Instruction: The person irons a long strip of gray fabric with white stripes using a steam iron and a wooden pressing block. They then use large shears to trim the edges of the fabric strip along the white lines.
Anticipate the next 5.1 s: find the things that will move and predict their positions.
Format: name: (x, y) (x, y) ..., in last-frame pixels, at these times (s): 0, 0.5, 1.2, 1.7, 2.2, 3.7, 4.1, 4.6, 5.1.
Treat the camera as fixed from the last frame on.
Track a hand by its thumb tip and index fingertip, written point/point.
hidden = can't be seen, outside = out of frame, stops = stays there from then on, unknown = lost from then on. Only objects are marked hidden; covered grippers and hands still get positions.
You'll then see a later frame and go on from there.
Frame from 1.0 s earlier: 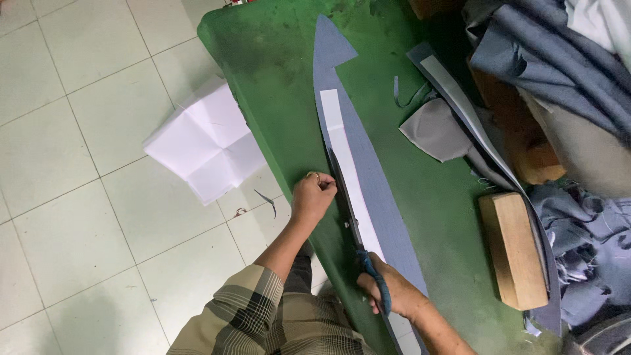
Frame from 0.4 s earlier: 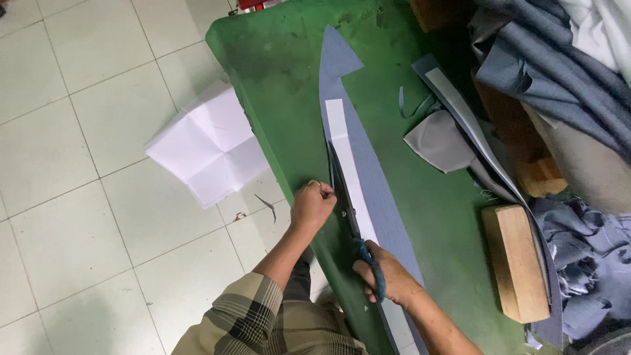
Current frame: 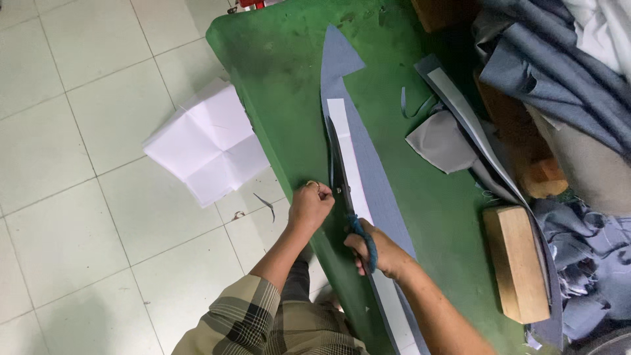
large shears with blue handles: (348, 199) (343, 178) (381, 233) outside outside outside (424, 348) (416, 325) (405, 303)
thin gray fabric trimming: (329, 163) (326, 156) (269, 239) (297, 286) (333, 347) hidden hidden hidden hidden
left hand: (328, 196)/(330, 194) (326, 197)/(327, 197) (252, 271)/(253, 267) (376, 308)/(368, 277) outside/(383, 306) (384, 280)/(362, 233) (374, 265)/(357, 217) stops
right hand: (345, 241)/(347, 238) (339, 215)/(342, 215) (388, 281)/(398, 289) outside outside outside outside outside outside/(411, 343)

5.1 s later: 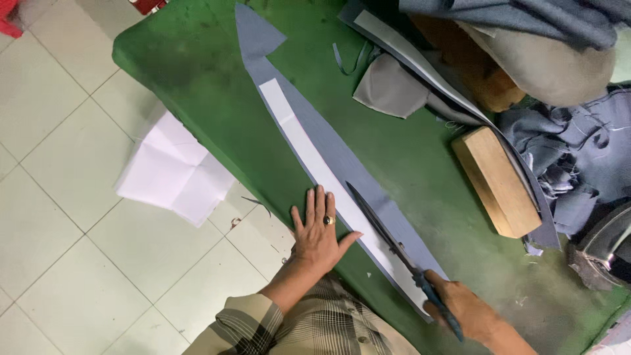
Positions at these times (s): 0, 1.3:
large shears with blue handles: (403, 257) (364, 208)
left hand: (361, 232)/(329, 192) (280, 118)/(266, 86)
right hand: (427, 302)/(419, 293) (379, 247)/(377, 232)

